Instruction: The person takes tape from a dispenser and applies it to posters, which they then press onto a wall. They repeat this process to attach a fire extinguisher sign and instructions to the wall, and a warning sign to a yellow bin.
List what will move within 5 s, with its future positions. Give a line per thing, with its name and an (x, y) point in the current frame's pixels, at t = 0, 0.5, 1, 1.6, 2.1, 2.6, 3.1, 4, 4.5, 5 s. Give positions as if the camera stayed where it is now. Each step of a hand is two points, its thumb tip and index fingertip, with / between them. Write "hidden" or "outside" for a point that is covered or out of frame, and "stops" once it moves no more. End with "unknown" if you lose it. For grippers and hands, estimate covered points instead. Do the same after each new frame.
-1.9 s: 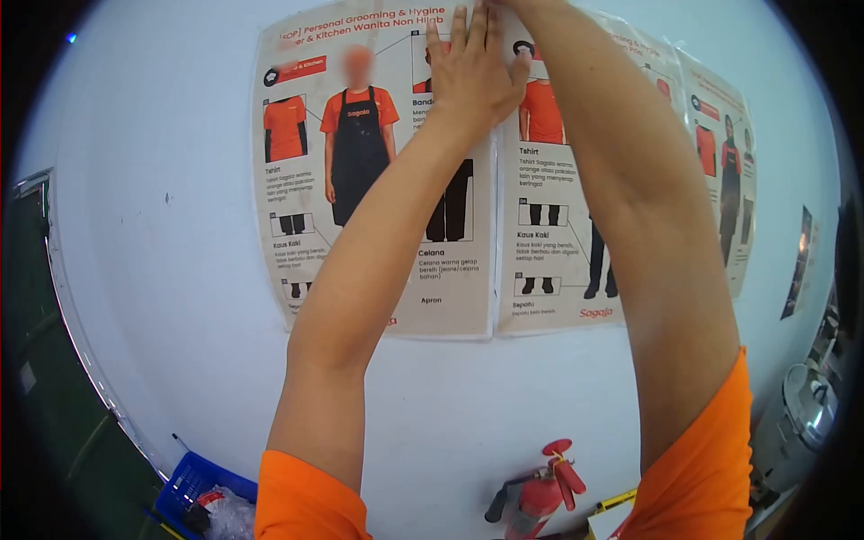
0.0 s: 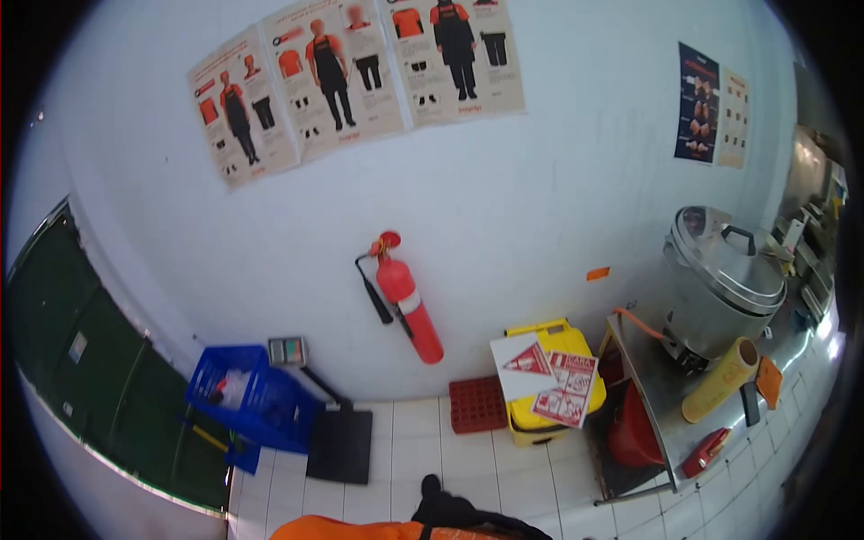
strip of clear tape: hidden hidden hidden (672, 504) (617, 507) (331, 384) (194, 162) (202, 140) (204, 141) hidden
left hand: (410, 520)/(405, 517) (487, 493)/(483, 493) (697, 458)/(692, 468) (705, 460)/(700, 465) (661, 449)/(657, 451) (316, 336)/(320, 333) (183, 120)/(185, 117) (190, 103)/(190, 98) (193, 103)/(189, 101) unknown
right hand: outside/(588, 533) (732, 474)/(728, 475) (706, 449)/(699, 448) (651, 521)/(640, 525) (602, 519)/(595, 521) (361, 426)/(363, 431) (203, 186)/(210, 191) (210, 160)/(215, 166) (213, 160)/(218, 163) unknown

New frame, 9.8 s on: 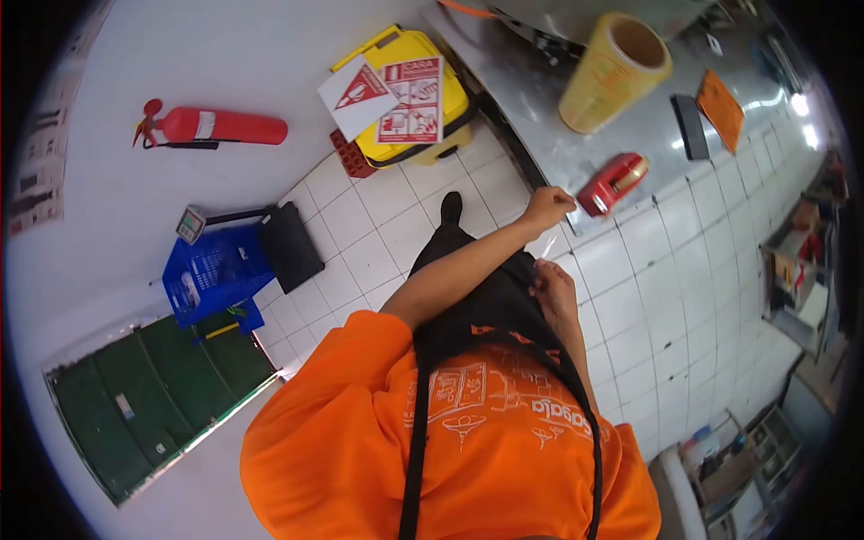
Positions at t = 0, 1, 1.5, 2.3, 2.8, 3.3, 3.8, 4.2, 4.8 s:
red and white fire extinguisher instruction sign: (410, 101) (410, 101) (421, 101) (424, 104) (423, 102) (400, 55) outside (167, 3) (166, 4)
strip of clear tape: (552, 240) (422, 60) (434, 51) (440, 57) (438, 54) (391, 17) outside hidden hidden
left hand: (571, 201)/(569, 198) (406, 58)/(407, 58) (422, 42)/(417, 34) (437, 49)/(425, 38) (431, 50)/(415, 41) (373, 15)/outside outside (151, 18)/(151, 20) (146, 22)/(137, 37)
right hand: (541, 257)/(537, 261) (426, 73)/(430, 79) (439, 55)/(444, 59) (446, 63)/(451, 67) (445, 62)/(449, 67) (403, 26)/(411, 30) outside unknown

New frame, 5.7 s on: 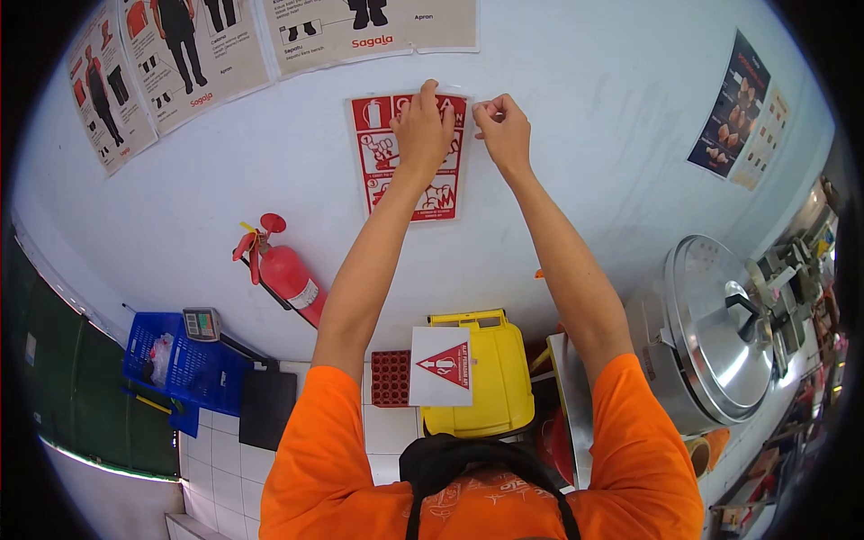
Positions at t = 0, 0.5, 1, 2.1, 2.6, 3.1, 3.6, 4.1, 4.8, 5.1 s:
red and white fire extinguisher instruction sign: (409, 158) (464, 185) (457, 219) (396, 157) (394, 154) (395, 153) (391, 150) (390, 143) stops
strip of clear tape: (463, 93) (488, 118) (473, 131) (447, 92) (445, 91) (446, 88) (445, 87) (443, 76) stops
left hand: (451, 105)/(433, 82) (460, 136)/(453, 95) (437, 117)/(432, 129) (425, 75)/(418, 70) (423, 74)/(418, 73) (421, 70)/(414, 67) (420, 68)/(414, 65) (421, 59)/(416, 59) (423, 58)/(415, 59) (424, 54)/(404, 50)
right hand: (479, 103)/(489, 113) (490, 112)/(506, 117) (489, 127)/(506, 125) (469, 100)/(480, 111) (462, 107)/(474, 120) (462, 100)/(477, 113) (461, 97)/(476, 112) (462, 91)/(476, 108) (462, 92)/(478, 107) (466, 93)/(495, 110)

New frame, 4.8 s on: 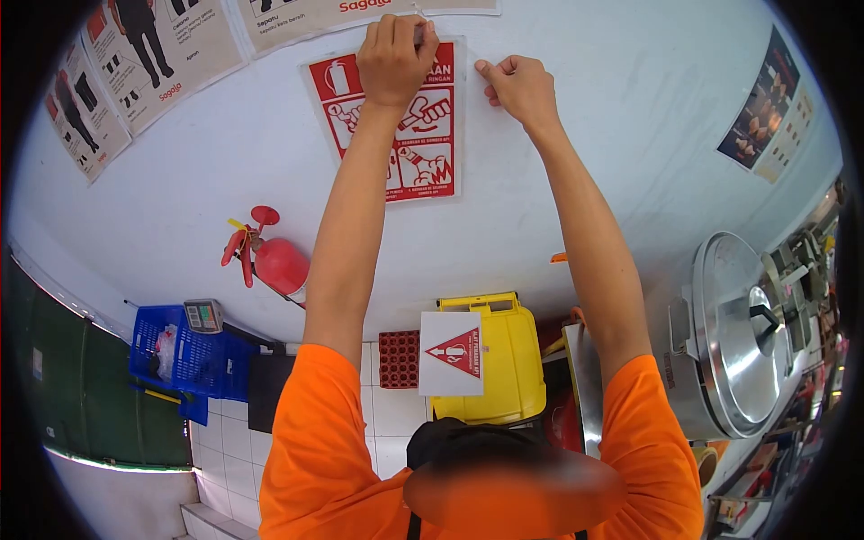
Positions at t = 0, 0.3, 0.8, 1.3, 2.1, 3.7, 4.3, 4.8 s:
left hand: (429, 21)/(419, 22) (430, 16)/(404, 11) (423, 14)/(417, 6) (418, 11)/(413, 8) (417, 6)/(404, 0) (422, 115)/(426, 95) (408, 126)/(407, 110) (418, 141)/(412, 115)
right hand: (477, 62)/(496, 80) (482, 63)/(518, 84) (487, 75)/(477, 40) (485, 86)/(455, 35) (466, 84)/(435, 26) (546, 443)/(547, 438) (640, 534)/(632, 531) (622, 536)/(626, 526)

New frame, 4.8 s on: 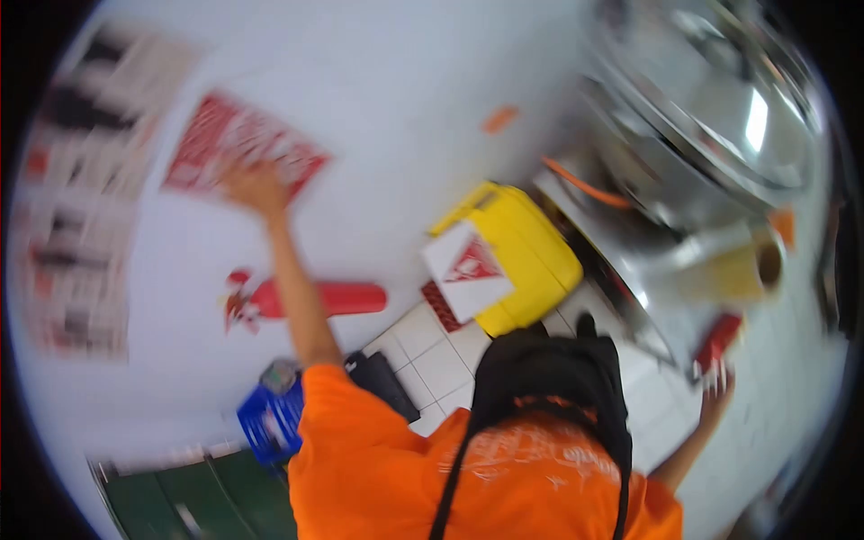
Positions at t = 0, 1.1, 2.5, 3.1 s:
strip of clear tape: hidden (721, 360) (262, 251) (167, 209)
left hand: (263, 155)/(239, 147) (718, 353)/(710, 375) (246, 288)/(253, 278) (175, 232)/(181, 228)
right hand: (727, 374)/(727, 360) (729, 361)/(717, 362) (260, 216)/(274, 187) (150, 181)/(148, 159)

